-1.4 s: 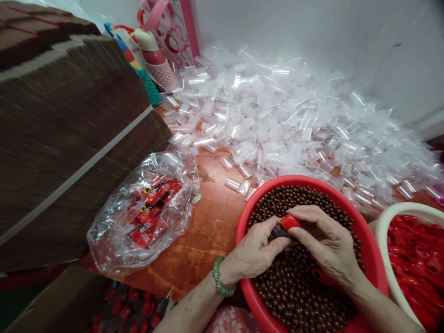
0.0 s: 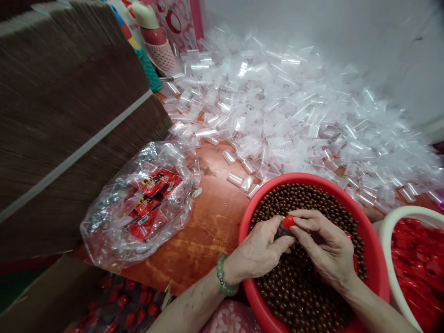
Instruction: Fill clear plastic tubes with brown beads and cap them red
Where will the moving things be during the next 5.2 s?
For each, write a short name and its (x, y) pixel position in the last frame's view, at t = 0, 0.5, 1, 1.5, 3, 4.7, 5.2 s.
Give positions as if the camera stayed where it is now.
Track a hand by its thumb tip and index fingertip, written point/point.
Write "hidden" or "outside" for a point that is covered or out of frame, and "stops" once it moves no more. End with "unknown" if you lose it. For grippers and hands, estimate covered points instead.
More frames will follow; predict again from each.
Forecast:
red plastic cap: (288, 222) (283, 218) (282, 219) (279, 222) (279, 221) hidden hidden
left hand: (295, 239)/(295, 239) (298, 235)/(296, 233) (300, 233)/(300, 231) (302, 235)/(305, 233) (283, 209)/(281, 224) unknown
right hand: (295, 229)/(292, 227) (278, 249)/(284, 215) (279, 244)/(282, 211) (279, 243)/(282, 217) (273, 237)/(278, 217) (272, 234)/(275, 224) (291, 230)/(280, 228)

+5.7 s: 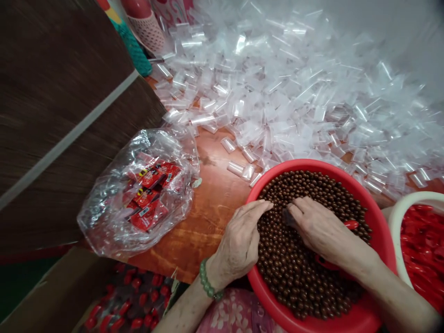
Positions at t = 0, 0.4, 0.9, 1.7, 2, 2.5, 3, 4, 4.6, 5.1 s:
clear plastic tube: (289, 216) (273, 216) (294, 226) (292, 230) (290, 224) (285, 227) (285, 230) (298, 247) (295, 243) (301, 249)
red plastic cap: hidden hidden (328, 263) (328, 263) (328, 263) (328, 263) (329, 251) (313, 242) (301, 234) (311, 242)
left hand: (253, 227)/(273, 205) (254, 224)/(273, 204) (279, 240)/(283, 203) (300, 239)/(306, 224) (299, 237)/(298, 212) (296, 232)/(293, 227) (297, 236)/(295, 229) (314, 254)/(311, 255) (309, 242)/(305, 253) (315, 248)/(312, 254)
right hand: (299, 221)/(289, 221) (281, 233)/(267, 226) (296, 245)/(279, 221) (300, 242)/(300, 231) (305, 237)/(315, 233) (346, 231)/(338, 226) (329, 255)/(323, 251) (320, 253)/(308, 248) (313, 260)/(302, 239) (327, 242)/(328, 229)

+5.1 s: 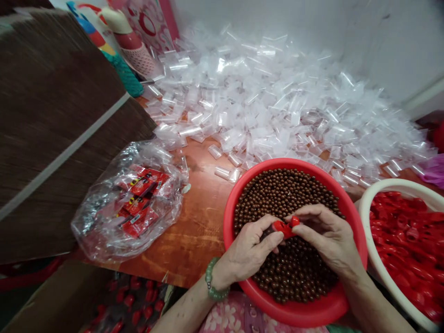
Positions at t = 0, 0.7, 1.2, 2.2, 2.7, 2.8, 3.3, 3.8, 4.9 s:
clear plastic tube: (275, 236) (270, 232) (271, 237) (263, 246) (150, 313) hidden hidden hidden hidden
red plastic cap: (282, 228) (269, 218) (271, 224) (262, 229) (150, 299) hidden hidden hidden hidden
clear plastic tube: (222, 172) (222, 172) (222, 172) (222, 172) (222, 172) (222, 172) (222, 172) (219, 183) (274, 231)
left hand: (284, 232)/(285, 240) (275, 227)/(276, 232) (277, 233)/(278, 240) (261, 214)/(268, 225) (171, 270)/(198, 265) unknown
right hand: (294, 226)/(296, 215) (266, 242)/(270, 209) (264, 248)/(271, 216) (265, 248)/(261, 220) (274, 231)/(267, 214) (285, 216)/(277, 212) (292, 232)/(290, 231) (266, 211)/(271, 210) (293, 184)/(280, 195)

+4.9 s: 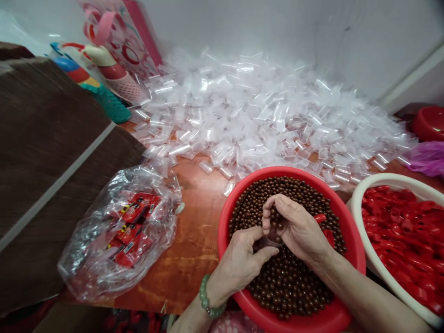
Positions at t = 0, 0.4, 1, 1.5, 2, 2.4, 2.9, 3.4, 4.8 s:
clear plastic tube: (269, 243) (267, 240) (263, 238) (264, 235) (260, 233) (256, 242) (258, 241) (250, 232) (248, 234)
left hand: (275, 250)/(277, 249) (275, 248)/(274, 248) (274, 248)/(279, 237) (272, 244)/(276, 236) (265, 238)/(271, 230) (270, 248)/(276, 246) (272, 251)/(276, 252) (263, 237)/(267, 234) (265, 237)/(266, 227)
right hand: (277, 197)/(269, 208) (272, 202)/(269, 209) (268, 210)/(264, 211) (271, 201)/(266, 202) (266, 221)/(257, 212) (263, 227)/(255, 227) (267, 232)/(259, 234) (273, 248)/(254, 226) (270, 217)/(261, 213)

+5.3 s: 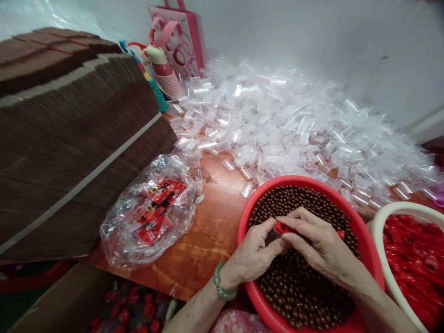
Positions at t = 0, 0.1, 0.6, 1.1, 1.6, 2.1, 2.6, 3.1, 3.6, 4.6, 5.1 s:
red plastic cap: (282, 228) (281, 226) (279, 225) (275, 225) (277, 225) (274, 233) (270, 231) (278, 228) (275, 223) (267, 223) hidden
left hand: (291, 239)/(292, 236) (290, 238)/(291, 236) (285, 232)/(286, 237) (279, 232)/(281, 239) (293, 247)/(288, 242) (286, 251)/(275, 251) (284, 246)/(285, 246) (282, 228)/(282, 235) (271, 216)/(285, 234) (259, 211)/(276, 207) unknown
right hand: (286, 234)/(271, 222) (287, 234)/(271, 218) (286, 235)/(274, 219) (284, 240)/(272, 218) (285, 232)/(276, 226) (280, 240)/(272, 236) (275, 258)/(270, 231) (294, 237)/(281, 218) (274, 261)/(271, 217) (262, 247)/(264, 215) (292, 230)/(286, 211)

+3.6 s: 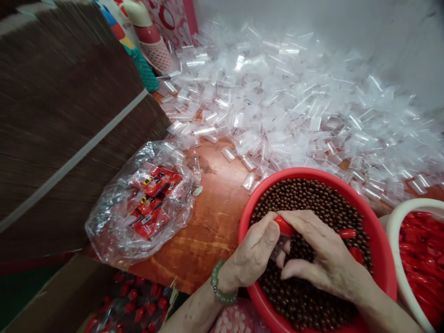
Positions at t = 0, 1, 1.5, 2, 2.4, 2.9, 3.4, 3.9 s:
red plastic cap: (283, 226) (273, 225) hidden hidden hidden hidden hidden hidden
clear plastic tube: (249, 181) (249, 181) (249, 181) (249, 181) (246, 172) (229, 202) (230, 218) (269, 232)
left hand: (279, 220)/(293, 236) (264, 213)/(283, 205) unknown
right hand: (282, 271)/(278, 220) (266, 250)/(269, 216) (300, 230)/(294, 209) (306, 217)/(303, 203) (307, 216)/(304, 204) (304, 219)/(301, 206) (291, 237)/(282, 219) (282, 250)/(274, 225)

